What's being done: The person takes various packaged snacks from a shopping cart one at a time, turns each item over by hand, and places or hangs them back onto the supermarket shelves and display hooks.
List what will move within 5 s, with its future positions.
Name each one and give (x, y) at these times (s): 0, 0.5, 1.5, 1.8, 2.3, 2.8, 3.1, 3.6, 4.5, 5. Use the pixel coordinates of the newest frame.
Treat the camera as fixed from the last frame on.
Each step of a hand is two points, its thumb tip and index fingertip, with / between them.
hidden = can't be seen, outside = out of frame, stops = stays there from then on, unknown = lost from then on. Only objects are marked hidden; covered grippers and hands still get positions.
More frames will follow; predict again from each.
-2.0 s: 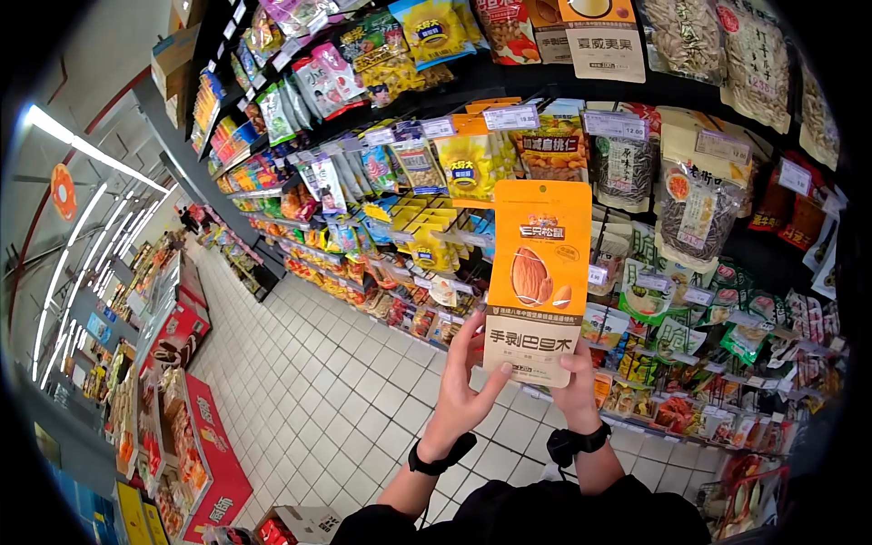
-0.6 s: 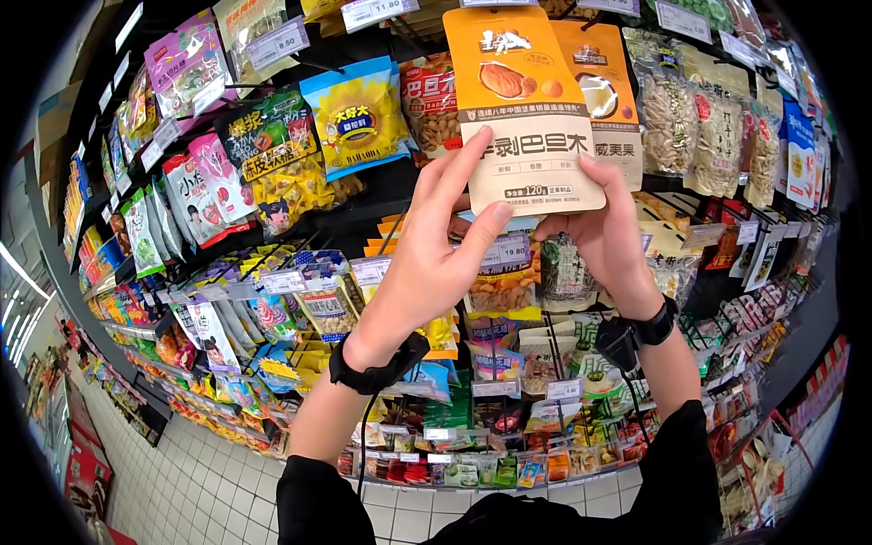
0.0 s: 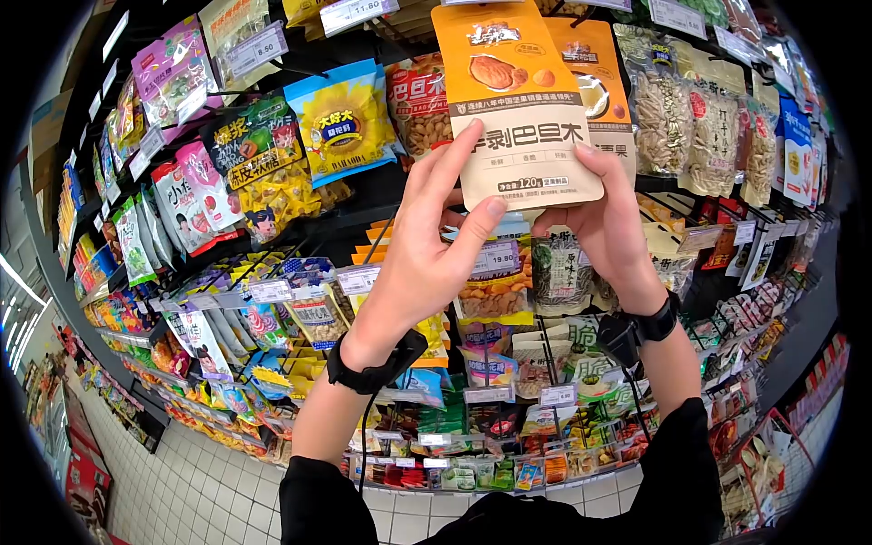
orange and beige almond pouch: (515, 106) (515, 103) (505, 104) (497, 112) (485, 126) (485, 126) (485, 126) (485, 126) (485, 126) hidden
left hand: (500, 202)/(476, 129) (499, 200)/(473, 126) (495, 171)/(473, 120) (487, 183)/(467, 127) (461, 273)/(452, 220) (392, 413)/(397, 412) (407, 428)/(414, 429) (582, 494)/(586, 495) unknown
right hand: (585, 143)/(543, 138) (586, 137)/(544, 143) (568, 124)/(534, 131) (551, 155)/(529, 151) (565, 213)/(540, 204) (550, 384)/(532, 388) (553, 423)/(539, 431) (672, 498)/(659, 518) unknown

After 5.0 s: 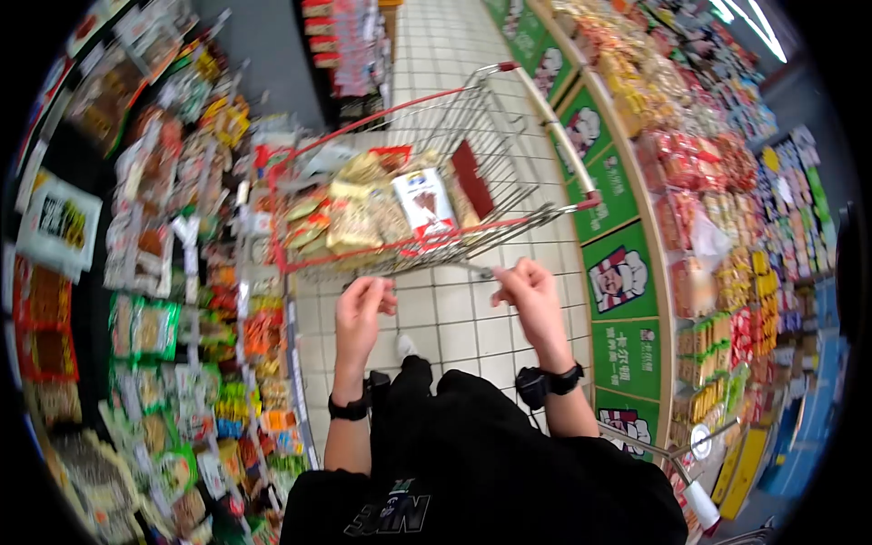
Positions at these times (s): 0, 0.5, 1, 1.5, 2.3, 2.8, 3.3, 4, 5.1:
white and red vegetarian jerky packet: (426, 208) (426, 208) (416, 210) (416, 228) (422, 201) (445, 148) (521, 119) (558, 98) (634, 210)
left hand: (377, 278)/(389, 282) (393, 190)/(395, 187) (401, 173)/(399, 181) (400, 193)/(394, 199) (410, 167)/(411, 174) (438, 111)/(444, 117) (525, 113)/(526, 110) (564, 74)/(564, 76) (627, 186)/(632, 187)
right hand: (497, 266)/(523, 284) (478, 172)/(480, 176) (433, 157)/(429, 167) (424, 183)/(425, 193) (427, 155)/(430, 163) (471, 141)/(474, 123) (561, 125)/(566, 116) (595, 86)/(600, 86) (643, 249)/(646, 244)

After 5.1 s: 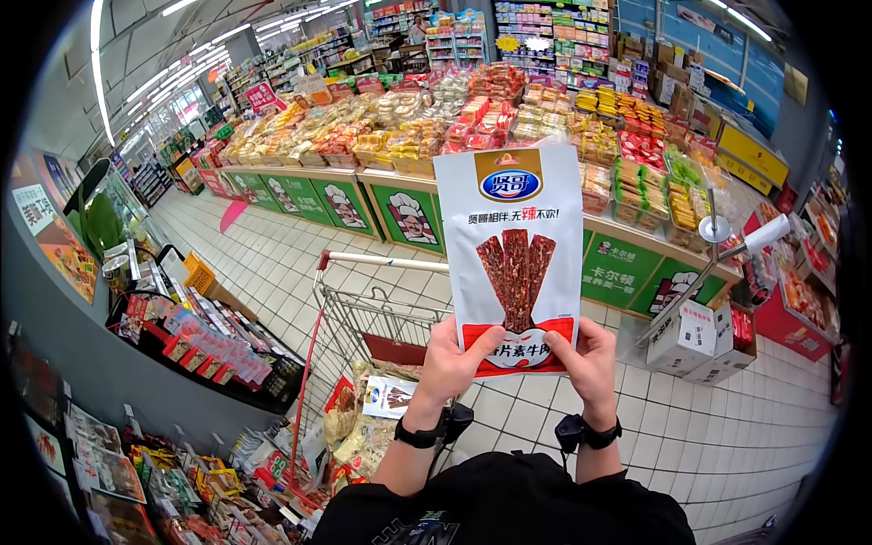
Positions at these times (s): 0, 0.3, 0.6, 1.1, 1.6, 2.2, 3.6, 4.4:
white and red vegetarian jerky packet: (514, 260) (621, 261) (697, 269) (734, 277) (737, 278) (762, 363) hidden hidden
left hand: (500, 327)/(502, 311) (612, 323)/(608, 309) (686, 312)/(682, 305) (715, 286)/(719, 292) (711, 272)/(718, 285) (741, 351)/(741, 372) unknown
right hand: (549, 333)/(547, 320) (648, 330)/(643, 320) (712, 329)/(707, 322) (744, 345)/(746, 339) (739, 348)/(743, 344) (731, 406)/(748, 398) unknown

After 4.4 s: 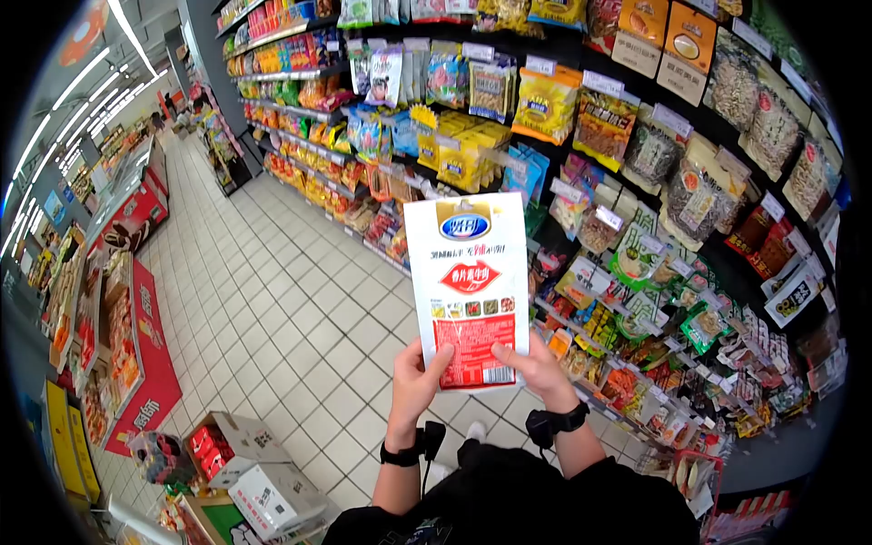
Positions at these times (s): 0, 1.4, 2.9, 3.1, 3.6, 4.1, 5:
white and red vegetarian jerky packet: (470, 292) (585, 205) (707, 387) (714, 435) (730, 483) (772, 439) (784, 437)
left hand: (450, 343)/(453, 334) (545, 262)/(563, 227) (674, 394)/(675, 390) (690, 434)/(690, 431) (713, 468)/(711, 470) (754, 426)/(752, 431) (773, 431)/(768, 434)
right hand: (495, 342)/(487, 325) (557, 237)/(555, 235) (684, 415)/(680, 412) (688, 457)/(685, 454) (707, 493)/(704, 493) (755, 449)/(751, 453) (775, 447)/(774, 449)

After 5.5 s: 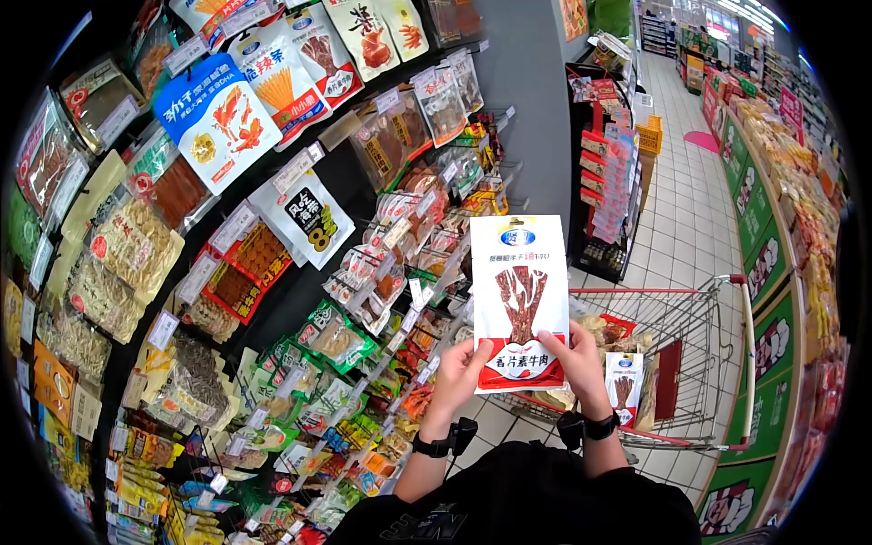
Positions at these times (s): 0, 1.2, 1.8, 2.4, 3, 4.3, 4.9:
white and red vegetarian jerky packet: (520, 304) (393, 284) (404, 169) (408, 87) (369, 59) (335, 45) (326, 52)
left hand: (490, 340)/(499, 341) (357, 351)/(365, 345) (376, 204)/(361, 170) (335, 38)/(326, 37) (295, 13)/(288, 0) (287, 11)/outside (301, 19)/(296, 13)
right hand: (544, 330)/(541, 321) (419, 333)/(415, 321) (436, 191)/(445, 157) (451, 89)/(451, 72) (402, 58)/(402, 43) (359, 36)/(356, 28) (369, 54)/(369, 60)

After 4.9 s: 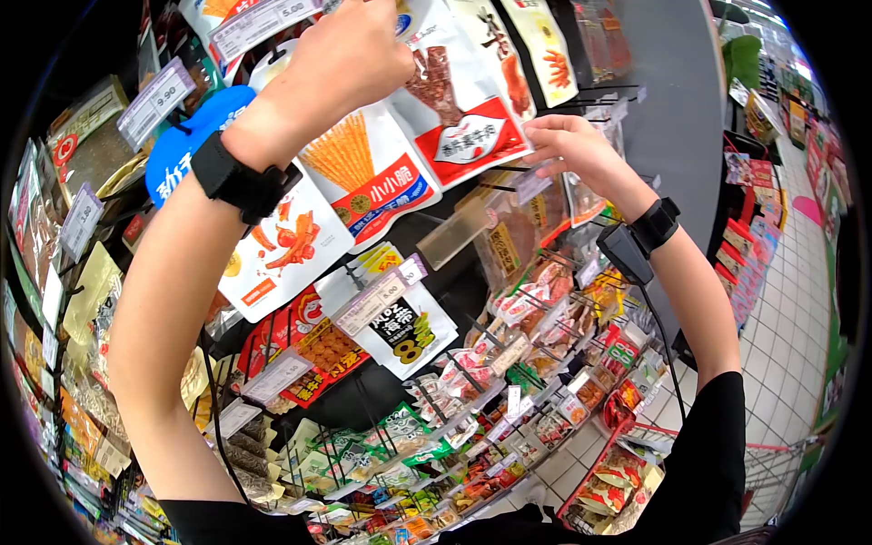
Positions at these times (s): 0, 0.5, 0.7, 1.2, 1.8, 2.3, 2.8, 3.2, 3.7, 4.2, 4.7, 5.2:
cream bag of sunflower seeds: hidden hidden hidden (694, 534) (694, 534) (694, 534) (694, 534) (694, 534) (696, 531) (706, 526) (743, 500) hidden
left hand: (396, 37)/(384, 20) (826, 153)/(811, 147) unknown
right hand: (529, 121)/(524, 127) (728, 205)/(718, 205) (802, 303)/(792, 296) outside unknown

